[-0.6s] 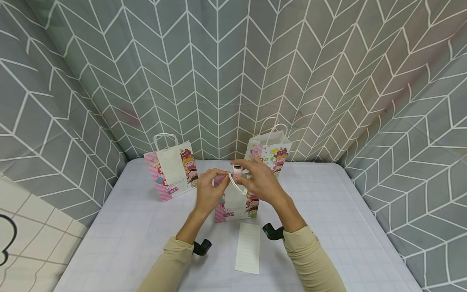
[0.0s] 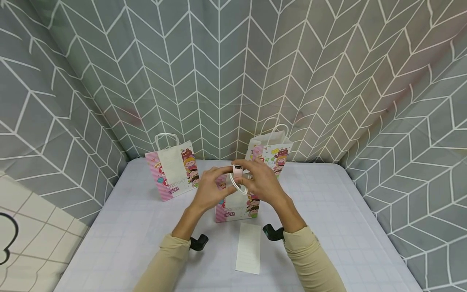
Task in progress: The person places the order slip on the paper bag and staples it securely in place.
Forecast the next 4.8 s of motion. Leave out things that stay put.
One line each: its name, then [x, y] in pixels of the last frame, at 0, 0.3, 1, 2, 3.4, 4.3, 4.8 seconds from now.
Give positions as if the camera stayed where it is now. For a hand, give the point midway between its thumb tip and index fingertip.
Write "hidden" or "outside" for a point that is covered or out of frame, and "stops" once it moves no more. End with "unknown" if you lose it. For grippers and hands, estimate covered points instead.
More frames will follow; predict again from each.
left hand: [235, 179] [236, 178] [235, 177] [235, 178] [233, 177] [236, 178] [223, 181]

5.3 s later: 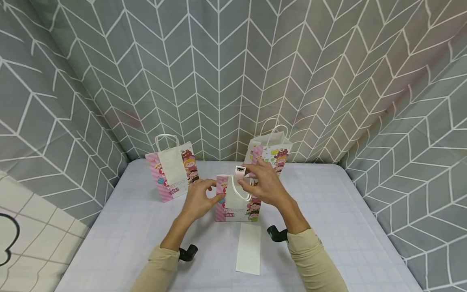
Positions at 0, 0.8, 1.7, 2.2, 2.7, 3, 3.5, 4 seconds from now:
small pink stapler: [239, 173] [243, 169] [262, 161] [268, 166] [274, 179] [282, 190] [299, 196] [304, 196]
pink cartoon paper bag with a slip on it: [238, 200] [235, 195] [230, 190] [221, 183] [213, 179] [209, 178] [204, 175] [196, 173]
pink cartoon paper bag with a slip on it: [173, 171] [173, 171] [173, 171] [173, 171] [173, 171] [173, 171] [169, 166] [164, 164]
left hand: [220, 193] [217, 190] [211, 186] [202, 182] [193, 178] [190, 177] [184, 175] [176, 173]
right hand: [237, 177] [240, 172] [261, 162] [268, 166] [272, 179] [283, 187] [301, 191] [308, 193]

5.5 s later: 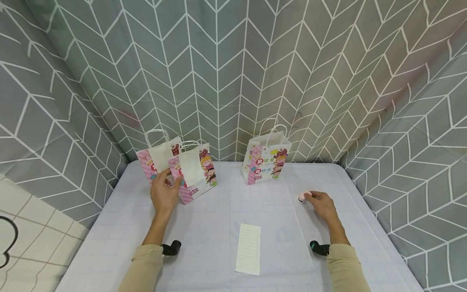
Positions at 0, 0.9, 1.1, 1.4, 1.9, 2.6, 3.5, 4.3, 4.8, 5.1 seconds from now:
pink cartoon paper bag: [266, 161] [266, 161] [266, 161] [266, 161] [266, 161] [264, 160] [261, 163] [262, 163] [260, 166] [257, 167]
left hand: [173, 173] [169, 171] [164, 170] [169, 172] [213, 187] [244, 224] [247, 240] stops
right hand: [308, 195] [310, 193] [311, 189] [308, 181] [298, 166] [285, 159] [281, 163] [281, 170] [279, 174] [275, 176]

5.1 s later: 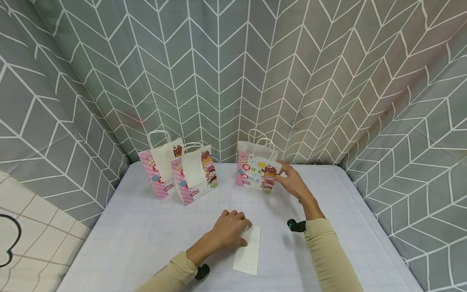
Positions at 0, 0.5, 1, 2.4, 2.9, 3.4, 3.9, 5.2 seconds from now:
pink cartoon paper bag: [258, 167] [258, 167] [255, 168] [254, 170] [253, 176] [253, 177] [248, 183] [238, 195]
white order slip: [247, 250] [248, 250] [247, 250] [249, 239] [249, 216] [244, 202] [244, 195] [236, 192]
left hand: [248, 239] [248, 238] [247, 239] [248, 222] [245, 207] [242, 197] [239, 189] [233, 183]
right hand: [275, 177] [273, 177] [270, 176] [268, 174] [270, 179] [270, 182] [266, 183] [255, 195]

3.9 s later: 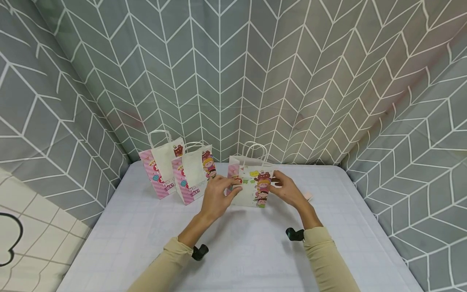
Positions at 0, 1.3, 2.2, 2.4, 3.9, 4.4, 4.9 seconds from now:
pink cartoon paper bag: [249, 182] [238, 195] stops
left hand: [239, 189] [234, 182] [232, 178] [231, 179] [237, 179] stops
right hand: [266, 183] [255, 195] [255, 196] [254, 195] [246, 180] stops

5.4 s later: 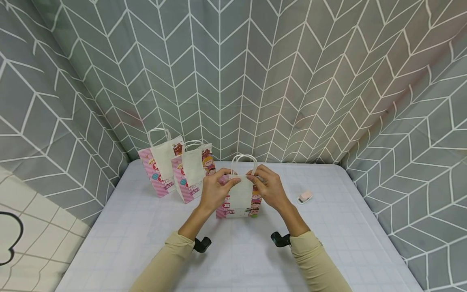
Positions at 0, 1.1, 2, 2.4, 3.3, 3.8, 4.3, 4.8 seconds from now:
small pink stapler: [305, 196] [305, 196] [304, 194] [304, 196] [303, 193] [293, 181] [274, 163] [256, 158]
right hand: [247, 180] [257, 176] [302, 189] [305, 193] [298, 191] [287, 180] [269, 162] [251, 157]

